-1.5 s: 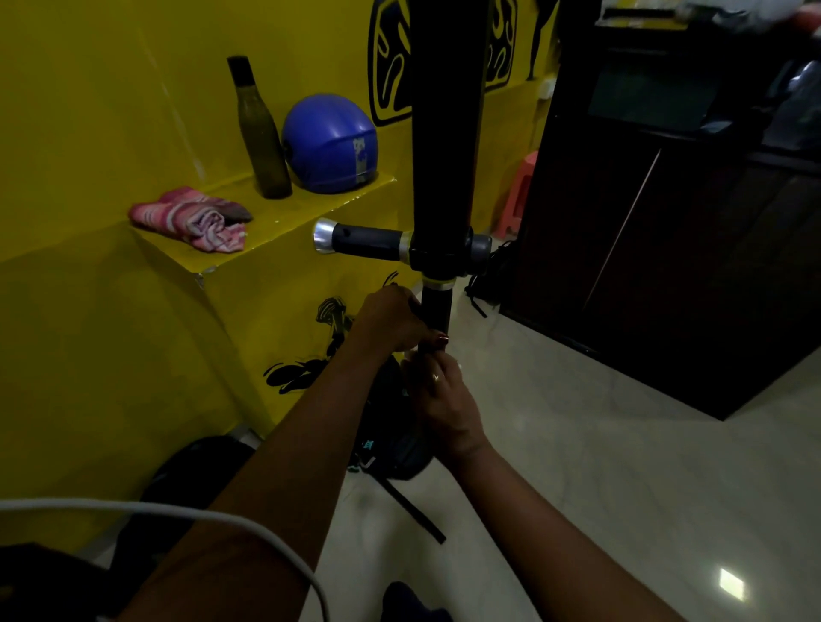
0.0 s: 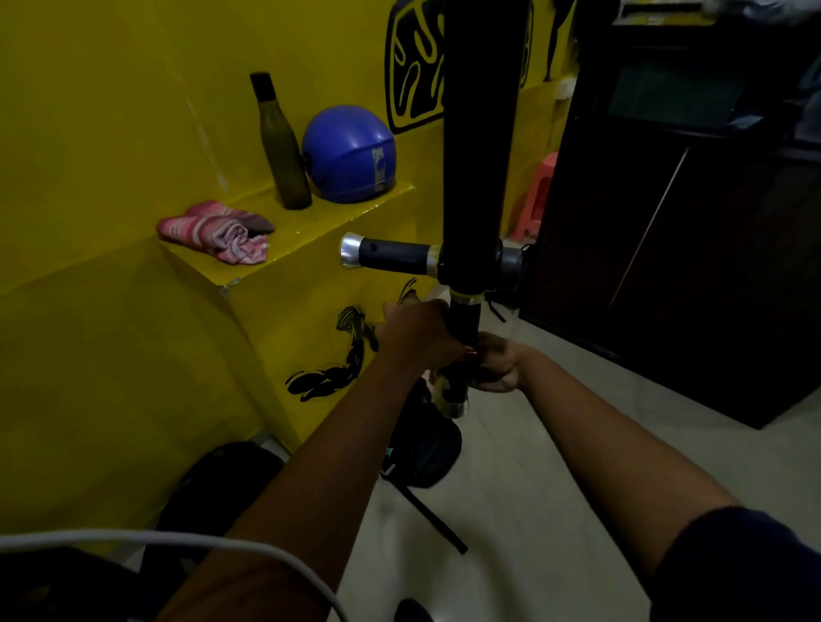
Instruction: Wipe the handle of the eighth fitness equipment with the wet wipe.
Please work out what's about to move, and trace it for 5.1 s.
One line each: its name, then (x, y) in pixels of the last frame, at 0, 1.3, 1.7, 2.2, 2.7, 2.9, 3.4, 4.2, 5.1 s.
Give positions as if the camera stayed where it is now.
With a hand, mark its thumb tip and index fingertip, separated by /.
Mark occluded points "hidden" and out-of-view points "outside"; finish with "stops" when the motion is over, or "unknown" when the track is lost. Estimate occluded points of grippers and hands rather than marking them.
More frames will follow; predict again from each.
white wet wipe: (440, 389) (437, 354) (446, 388) (477, 392) (475, 392) (463, 404) (461, 416) (471, 396) (448, 417)
left hand: (469, 344)/(441, 313) (468, 317)/(451, 323) (474, 315)/(453, 319) (477, 374)/(452, 366) (471, 374)/(441, 371) (464, 374)/(433, 370) (474, 379)/(440, 370) (466, 374)/(435, 360) (470, 379)/(434, 360)
right hand: (455, 355)/(443, 362) (408, 415)/(401, 424) (434, 400)/(437, 378) (482, 402)/(477, 393) (475, 407)/(471, 392) (459, 384)/(441, 379) (454, 387)/(437, 402) (471, 401)/(470, 391) (442, 426)/(431, 413)

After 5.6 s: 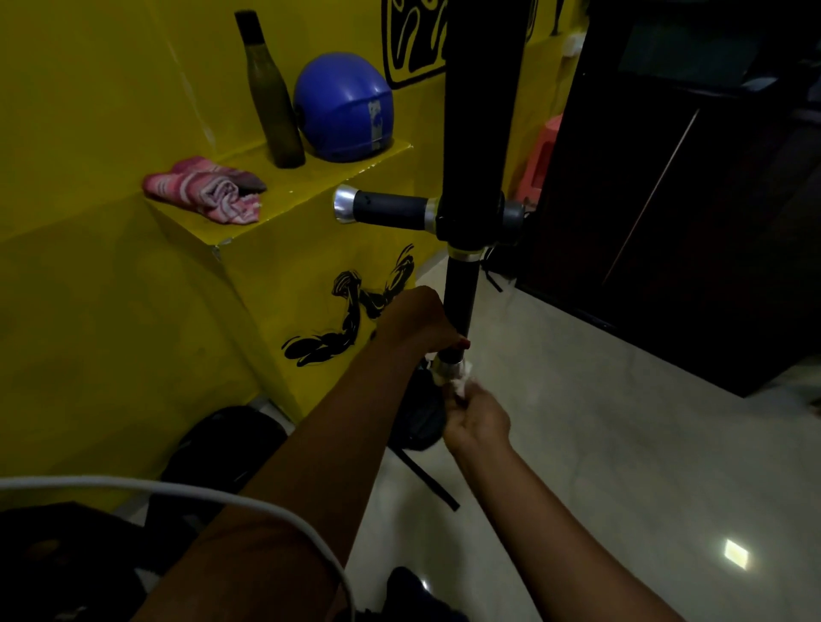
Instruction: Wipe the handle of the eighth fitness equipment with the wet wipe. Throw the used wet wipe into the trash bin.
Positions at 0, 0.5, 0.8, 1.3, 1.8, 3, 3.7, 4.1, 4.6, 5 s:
white wet wipe: (455, 377) (466, 363) (463, 380) (747, 470) hidden hidden hidden hidden hidden hidden
left hand: (467, 340)/(431, 319) (467, 340)/(431, 318) (469, 339)/(441, 346) (735, 458)/(738, 471) unknown
right hand: (457, 374)/(457, 364) (462, 364)/(459, 363) (466, 381)/(462, 378) (753, 476)/(753, 471) unknown

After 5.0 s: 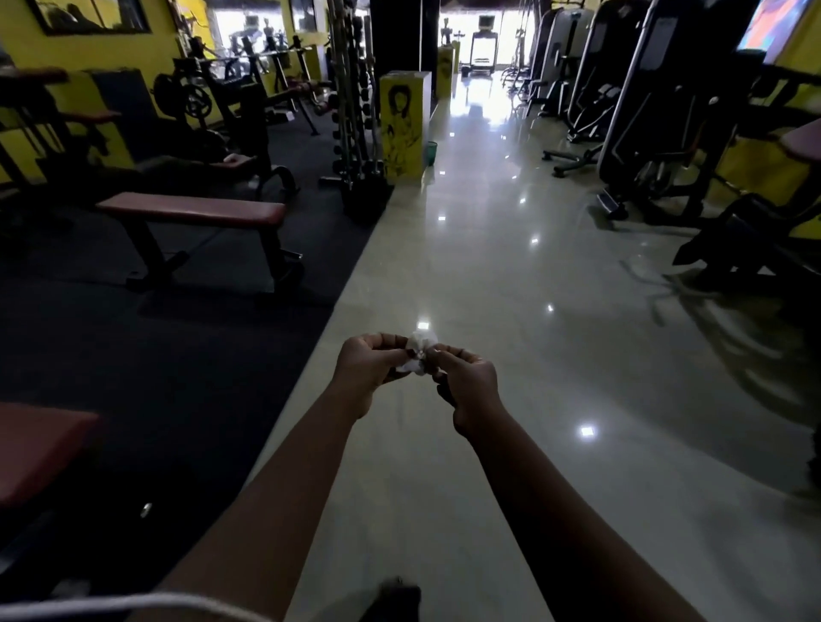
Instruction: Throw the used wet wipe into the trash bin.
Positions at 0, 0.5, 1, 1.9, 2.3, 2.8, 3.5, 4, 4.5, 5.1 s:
white wet wipe: (419, 353) (455, 206) (475, 157) (482, 124) (489, 103) (474, 97) (469, 85) (462, 87) (456, 83) (440, 92)
left hand: (413, 348)/(412, 339) (452, 210)/(453, 206) (473, 156)/(473, 156) (480, 127)/(481, 126) (487, 104)/(487, 104) (473, 95)/(474, 96) (469, 84)/(468, 85) (461, 85)/(460, 85) (455, 82)/(454, 83) (440, 93)/(439, 93)
right hand: (429, 346)/(429, 343) (459, 207)/(459, 209) (478, 153)/(478, 157) (484, 123)/(484, 124) (491, 102)/(490, 104) (475, 93)/(475, 97) (470, 84)/(469, 87) (462, 85)/(463, 86) (457, 83)/(457, 82) (442, 92)/(441, 92)

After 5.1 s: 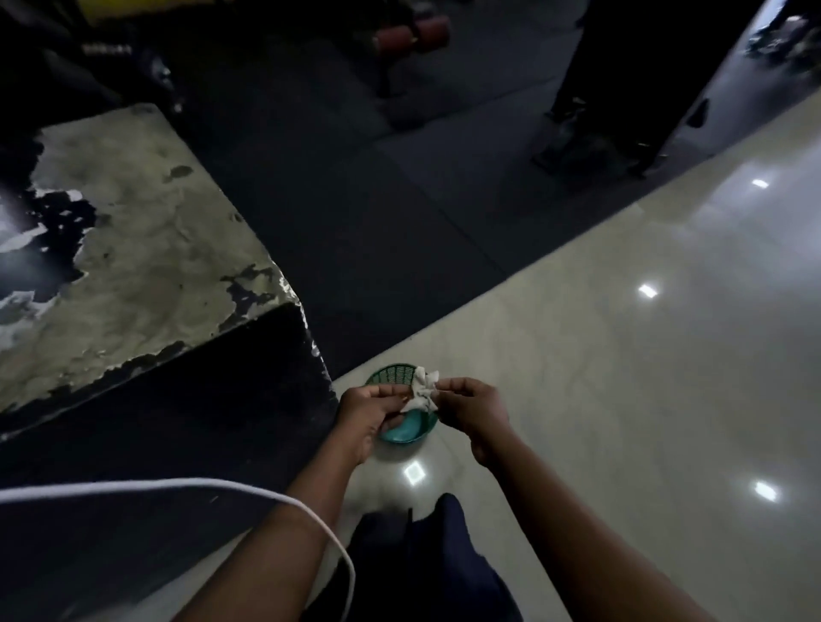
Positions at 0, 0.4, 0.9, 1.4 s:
white wet wipe: (422, 390) (423, 359) (419, 368) (410, 372)
left hand: (408, 400)/(409, 393) (416, 366)/(417, 361) (421, 370)/(415, 367) (412, 376)/(406, 369)
right hand: (434, 397)/(436, 392) (430, 364)/(430, 361) (421, 371)/(420, 365) (417, 373)/(414, 373)

